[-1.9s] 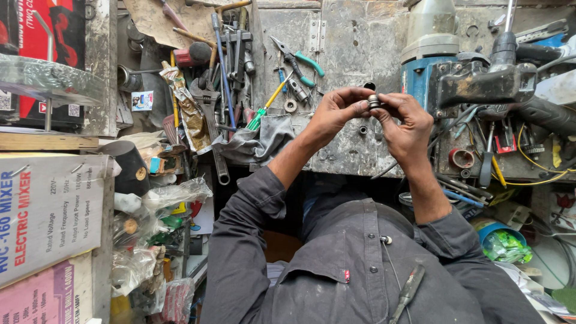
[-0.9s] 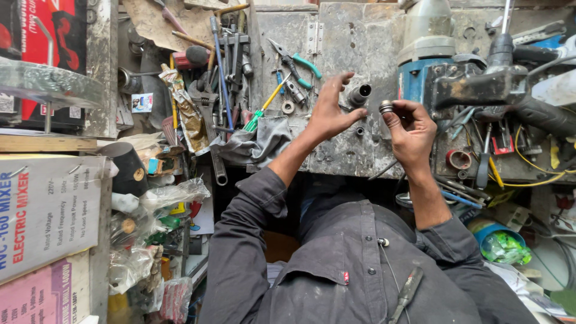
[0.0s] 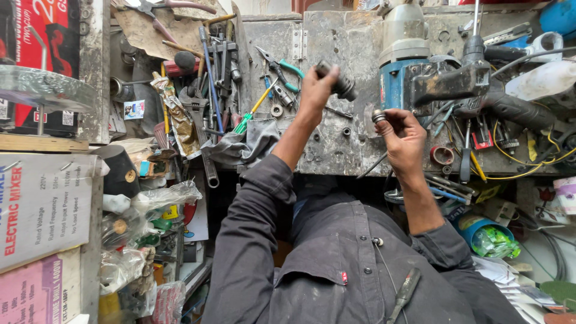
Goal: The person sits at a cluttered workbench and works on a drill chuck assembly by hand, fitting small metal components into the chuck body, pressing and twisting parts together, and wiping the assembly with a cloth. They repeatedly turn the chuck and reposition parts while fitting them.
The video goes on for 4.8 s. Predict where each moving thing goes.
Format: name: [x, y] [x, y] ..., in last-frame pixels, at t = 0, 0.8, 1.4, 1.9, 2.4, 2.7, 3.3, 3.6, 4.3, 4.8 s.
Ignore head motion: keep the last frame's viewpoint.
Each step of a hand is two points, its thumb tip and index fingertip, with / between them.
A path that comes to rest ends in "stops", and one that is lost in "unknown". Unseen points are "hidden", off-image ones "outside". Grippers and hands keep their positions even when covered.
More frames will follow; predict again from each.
geared metal chuck cylinder with spring: [337, 81] [344, 118] [350, 119] [346, 119] [349, 121] [350, 121] [353, 120] [353, 122] [352, 153] [350, 154]
shiny grooved metal piston piece: [378, 116] [379, 128] [366, 134] [373, 131] [385, 137] [378, 135] [367, 134] [366, 133] [364, 135] [361, 135]
left hand: [340, 66]/[336, 67] [332, 97]/[348, 101] [331, 97]/[342, 101] [328, 98]/[348, 101] [332, 99]/[344, 102] [332, 99]/[333, 102] [331, 94]/[334, 95] [333, 94]/[334, 95] [355, 127]/[358, 128] [350, 125]/[358, 131]
right hand: [378, 122]/[384, 113] [380, 134]/[385, 123] [368, 138]/[375, 129] [375, 136]/[380, 126] [390, 139]/[385, 130] [381, 139]/[381, 128] [369, 136]/[374, 128] [369, 137]/[372, 129] [367, 140]/[367, 131] [366, 140]/[366, 128]

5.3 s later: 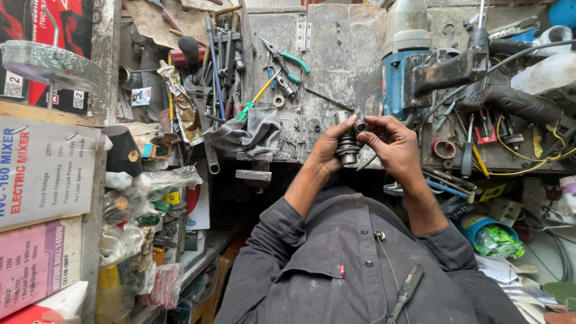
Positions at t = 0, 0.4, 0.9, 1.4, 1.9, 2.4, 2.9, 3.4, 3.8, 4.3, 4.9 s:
geared metal chuck cylinder with spring: [347, 140] [347, 142] [352, 145] [347, 171] [345, 152] [350, 155] [340, 153] [335, 169] [326, 164] [322, 160] [327, 158]
shiny grooved metal piston piece: [361, 127] [364, 128] [369, 131] [363, 155] [361, 150] [365, 151] [354, 151] [340, 151] [335, 146] [331, 142] [336, 139]
left hand: [352, 117]/[358, 122] [354, 119]/[359, 122] [360, 129]/[360, 129] [356, 155]/[356, 154] [366, 156]/[359, 147] [369, 157]/[360, 146] [358, 154]/[353, 147] [345, 154]/[343, 150] [332, 146]/[331, 144] [326, 141]/[327, 140] [329, 139]/[333, 138]
right hand: [363, 136]/[365, 120] [360, 135]/[367, 119] [366, 139]/[371, 123] [362, 163]/[362, 146] [364, 157]/[368, 145] [367, 158]/[370, 147] [359, 161]/[362, 146] [363, 152]/[363, 140] [347, 135]/[352, 121] [361, 126]/[357, 121] [365, 137]/[357, 131]

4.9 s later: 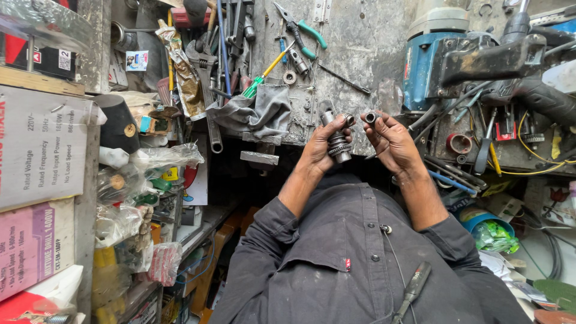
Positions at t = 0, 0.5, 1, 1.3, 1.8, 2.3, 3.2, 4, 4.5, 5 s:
small dark metal bushing: [370, 118] [367, 120] [369, 121] [372, 120] [371, 122] [368, 122] [365, 125] [370, 124] [359, 123] [361, 123]
left hand: [341, 119]/[346, 118] [340, 120]/[348, 121] [346, 122]/[348, 117] [352, 128]/[351, 118] [346, 123]/[347, 115] [343, 123]/[344, 117] [346, 125]/[349, 119] [347, 125]/[350, 118] [341, 126]/[344, 119] [337, 125]/[340, 118]
right hand: [380, 119]/[372, 113] [375, 124]/[370, 115] [366, 128]/[370, 115] [374, 127]/[374, 115] [368, 128]/[372, 116] [363, 128]/[373, 120] [361, 132]/[370, 121] [372, 129]/[377, 125] [359, 128]/[362, 122] [371, 123]/[378, 120]

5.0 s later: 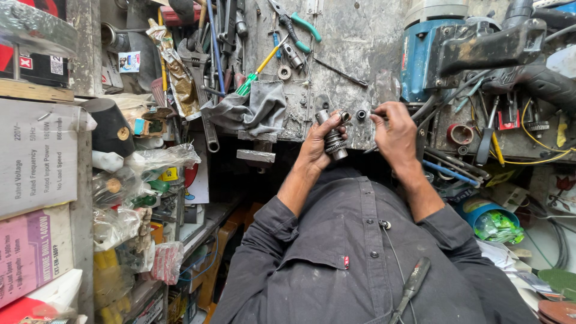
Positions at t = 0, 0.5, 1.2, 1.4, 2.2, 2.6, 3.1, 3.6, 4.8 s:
shiny grooved metal piston piece: [345, 117] [344, 117] [344, 117] [343, 115] [350, 118] [349, 116] [347, 116] [354, 120] [366, 119]
small dark metal bushing: [361, 115] [361, 115] [363, 114] [373, 105] [372, 116] [369, 115] [361, 111] stops
left hand: [336, 118]/[339, 111] [336, 118]/[338, 111] [336, 119]/[338, 111] [336, 118]/[338, 111] [344, 122]/[345, 116] [342, 120]/[343, 113] [339, 117]/[342, 112] [349, 120]/[345, 109] [354, 125]/[356, 115]
right hand: [371, 115]/[378, 111] [370, 123]/[374, 118] [358, 117]/[363, 104] [371, 113]/[372, 97] [376, 125]/[374, 109] [369, 124]/[371, 107] [355, 115]/[361, 102] [365, 120]/[360, 113] [368, 127]/[369, 112]

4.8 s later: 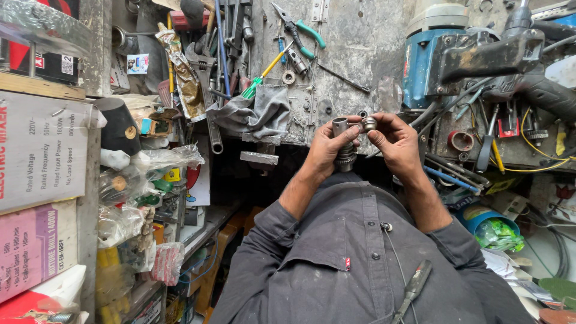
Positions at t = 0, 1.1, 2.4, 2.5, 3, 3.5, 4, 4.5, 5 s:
geared metal chuck cylinder with spring: [343, 144] [342, 146] [344, 136] [341, 133] [335, 117] [340, 123] [341, 119] [342, 122] [315, 96]
left hand: [355, 130]/[358, 121] [349, 126]/[350, 123] [360, 133]/[362, 122] [354, 126]/[356, 119] [332, 103]/[331, 100] [359, 121]/[351, 111] [356, 116]/[348, 107] [354, 116]/[348, 109] [286, 65]/[304, 71]
right hand: [370, 133]/[370, 118] [363, 132]/[369, 124] [378, 123]/[375, 116] [380, 123]/[374, 117] [360, 132]/[353, 128] [360, 133]/[347, 123] [359, 132]/[348, 126] [365, 131]/[356, 128] [346, 122]/[344, 116]

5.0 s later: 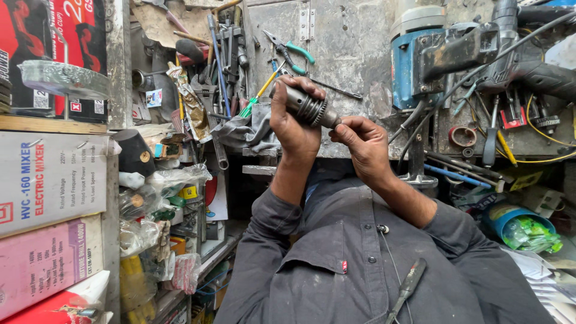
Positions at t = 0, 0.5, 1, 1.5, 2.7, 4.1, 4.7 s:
geared metal chuck cylinder with spring: [305, 108] [305, 105] [317, 107] [324, 106] [328, 105] [386, 204] [381, 209]
left hand: [275, 84]/[292, 87] [275, 76]/[293, 82] [293, 73]/[309, 73] [300, 69]/[318, 67] [297, 75]/[325, 74] [419, 212]/[404, 193] [413, 209]/[400, 195]
right hand: [342, 130]/[340, 124] [334, 134]/[336, 122] [343, 135]/[345, 131] [346, 133]/[354, 129] [343, 129]/[353, 122] [369, 164]/[378, 159] [370, 172]/[375, 165]

